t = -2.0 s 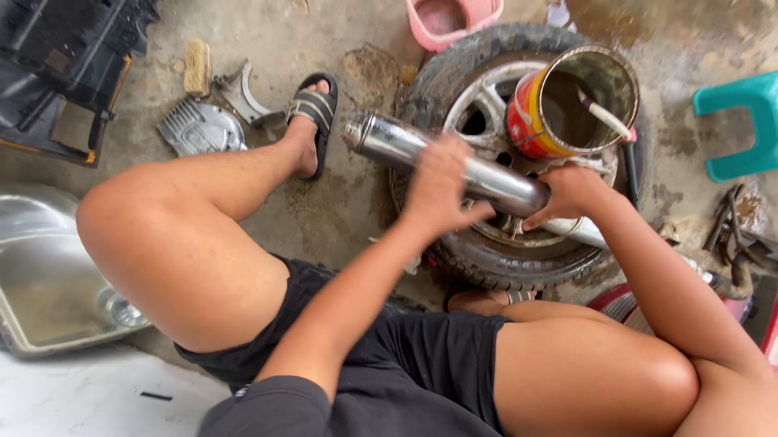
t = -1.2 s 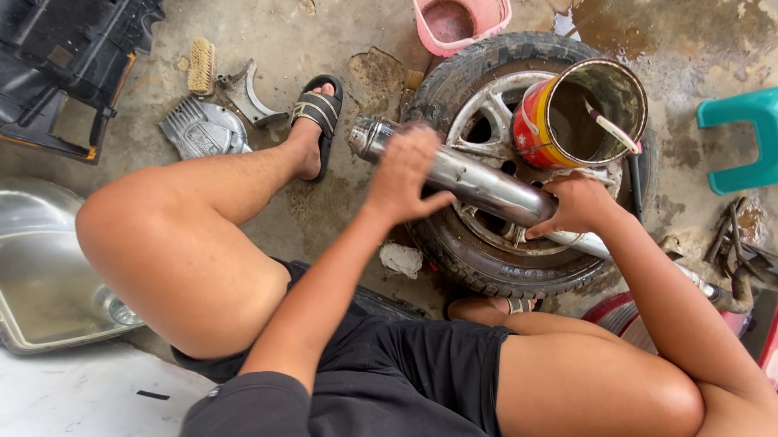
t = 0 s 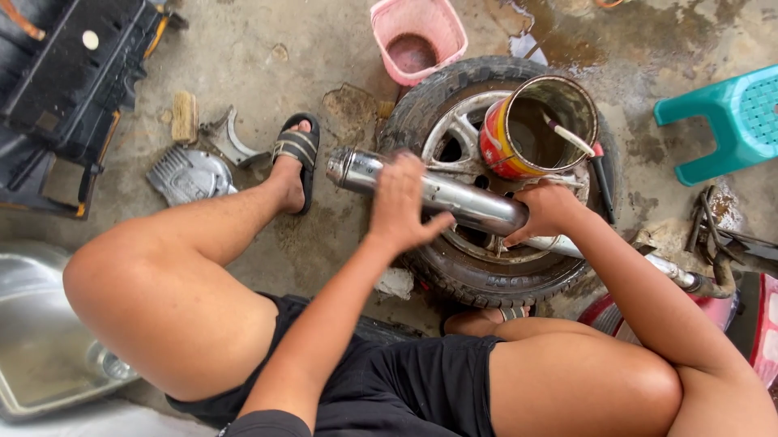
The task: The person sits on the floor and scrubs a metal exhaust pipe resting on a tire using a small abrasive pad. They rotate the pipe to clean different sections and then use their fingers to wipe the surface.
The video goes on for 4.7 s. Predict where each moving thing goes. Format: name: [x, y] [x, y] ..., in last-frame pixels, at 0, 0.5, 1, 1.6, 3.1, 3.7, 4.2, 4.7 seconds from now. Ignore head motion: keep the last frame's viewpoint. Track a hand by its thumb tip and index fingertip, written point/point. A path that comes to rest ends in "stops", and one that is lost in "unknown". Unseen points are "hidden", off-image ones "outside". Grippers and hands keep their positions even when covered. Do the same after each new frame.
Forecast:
small reddish abrasive pad: [401, 158] [404, 158] [392, 155] [421, 165] [364, 145] [365, 146] [364, 152] [394, 161]
left hand: [453, 216]/[423, 162] [456, 208]/[425, 166] [444, 209]/[413, 157] [464, 226]/[441, 170] [417, 199]/[389, 152] [424, 201]/[387, 152] [426, 207]/[391, 152] [447, 225]/[420, 168]

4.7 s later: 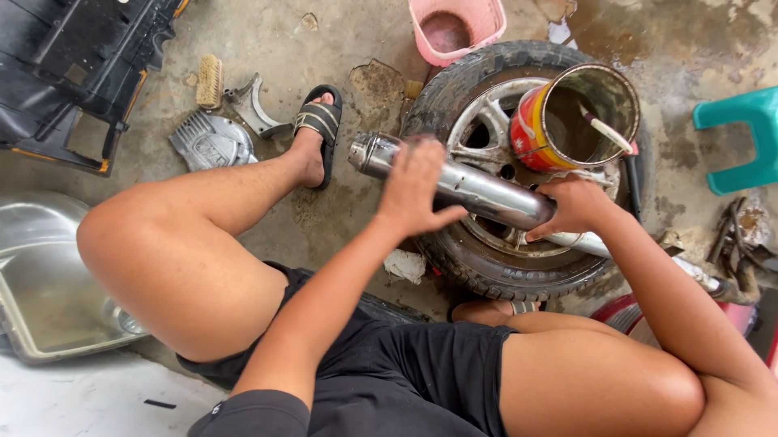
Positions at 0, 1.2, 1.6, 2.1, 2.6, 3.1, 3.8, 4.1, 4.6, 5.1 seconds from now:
small reddish abrasive pad: [421, 142] [398, 136] [437, 152] [436, 155] [443, 157] [448, 158] [390, 135] [464, 162] [445, 158] [451, 160]
left hand: [470, 212]/[447, 151] [450, 196]/[424, 140] [475, 222]/[459, 162] [471, 224]/[460, 163] [475, 225]/[463, 167] [483, 231]/[468, 170] [446, 198]/[416, 144] [506, 236]/[486, 173] [493, 228]/[466, 167] [492, 230]/[473, 168]

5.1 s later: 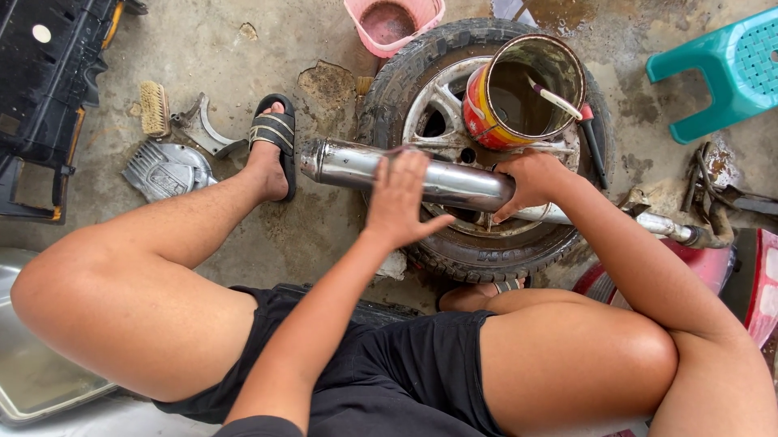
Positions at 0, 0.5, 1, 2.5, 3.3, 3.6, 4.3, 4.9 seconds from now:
chrome exhaust pipe: [474, 188] [473, 188] [475, 190] [467, 183] [455, 197] [439, 185] stops
small reddish abrasive pad: [404, 154] [392, 151] [398, 156] [340, 141] [328, 154] [375, 163] [337, 158] [320, 151]
left hand: [456, 219]/[428, 159] [450, 216]/[417, 158] [453, 225]/[421, 163] [402, 197]/[362, 146] [389, 206]/[351, 156] [437, 227]/[403, 166] [397, 214]/[361, 160] [397, 198]/[343, 149]
right hand: [494, 225]/[499, 178] [496, 224]/[499, 178] [482, 194]/[494, 166] [482, 101]/[490, 113] [363, 154]/[367, 168] [428, 207]/[440, 162] [432, 215]/[446, 172] [432, 208]/[443, 166]

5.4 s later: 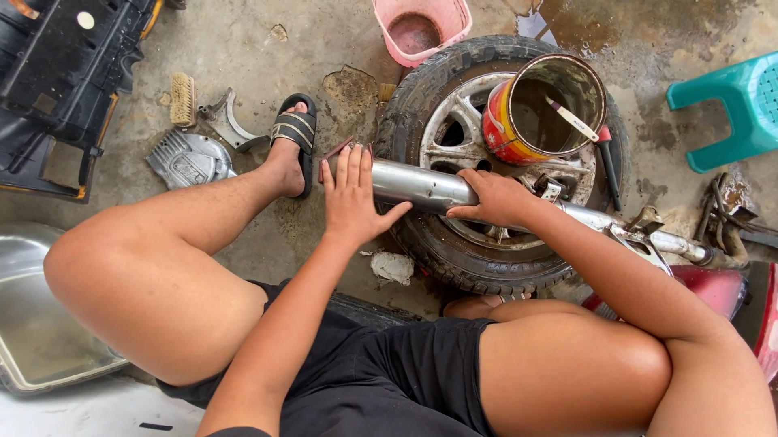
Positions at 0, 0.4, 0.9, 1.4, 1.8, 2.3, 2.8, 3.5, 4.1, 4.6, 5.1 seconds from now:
small reddish abrasive pad: [345, 149] [414, 165] [431, 168] [424, 168] [352, 150] [337, 147] [335, 146] [353, 150] [345, 149] [346, 150] [376, 157]
left hand: [410, 210]/[366, 155] [457, 232]/[436, 173] [476, 242]/[452, 177] [473, 236]/[446, 177] [417, 198]/[375, 154] [405, 194]/[361, 151] [395, 193]/[360, 151] [421, 195]/[378, 154] [413, 190]/[370, 152] [403, 199]/[368, 154] [430, 210]/[400, 163]

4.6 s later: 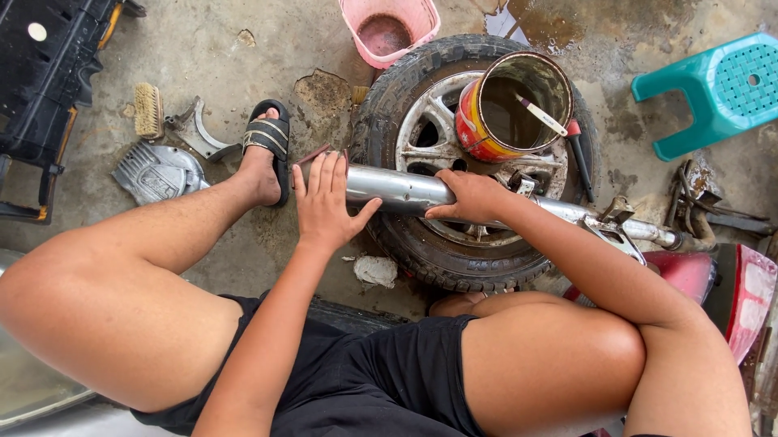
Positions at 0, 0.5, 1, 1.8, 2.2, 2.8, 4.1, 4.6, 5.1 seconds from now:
small reddish abrasive pad: [319, 155] [350, 162] [390, 169] [321, 161] [395, 176] [386, 171] [337, 167] [388, 173] [416, 176]
left hand: [380, 202]/[342, 158] [408, 212]/[375, 165] [444, 230]/[413, 176] [389, 213]/[345, 164] [442, 235]/[415, 181] [436, 230]/[408, 176] [396, 224]/[358, 172] [432, 237]/[409, 181] [459, 251]/[439, 189]
right hand: [424, 215]/[436, 181] [425, 215]/[436, 180] [426, 219]/[436, 182] [427, 216]/[437, 180] [428, 221]/[436, 183] [427, 220]/[436, 182] [426, 221]/[437, 184] [429, 222]/[438, 183] [436, 225]/[443, 179]

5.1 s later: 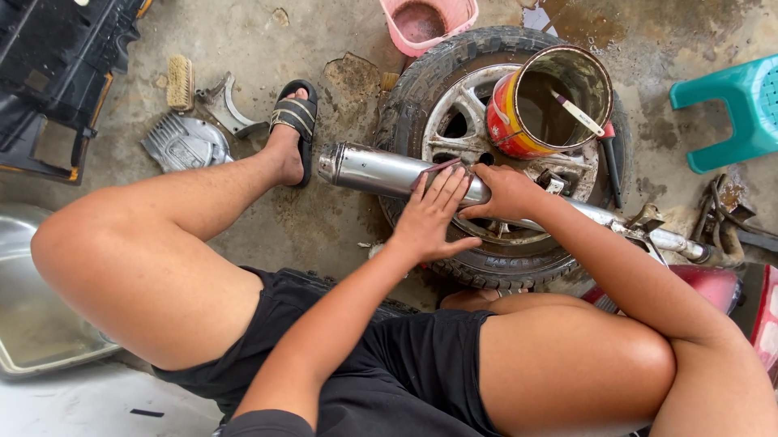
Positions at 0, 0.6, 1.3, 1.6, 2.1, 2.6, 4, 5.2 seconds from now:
chrome exhaust pipe: [477, 192] [476, 201] [473, 205] [473, 198] [489, 191] [495, 196] [515, 204] [517, 202]
small reddish abrasive pad: [445, 166] [448, 173] [402, 173] [365, 151] [406, 136] [450, 155] [492, 175] [493, 180]
left hand: [482, 245]/[467, 181] [484, 254]/[468, 184] [446, 240]/[422, 178] [429, 213]/[387, 154] [448, 203]/[426, 141] [484, 225]/[468, 163] [523, 256]/[511, 186] [529, 259]/[514, 190]
right hand: [460, 218]/[470, 172] [462, 228]/[476, 180] [472, 237]/[470, 187] [474, 226]/[483, 180] [487, 225]/[501, 173] [497, 232]/[509, 176] [509, 230]/[518, 179] [510, 226]/[520, 174]

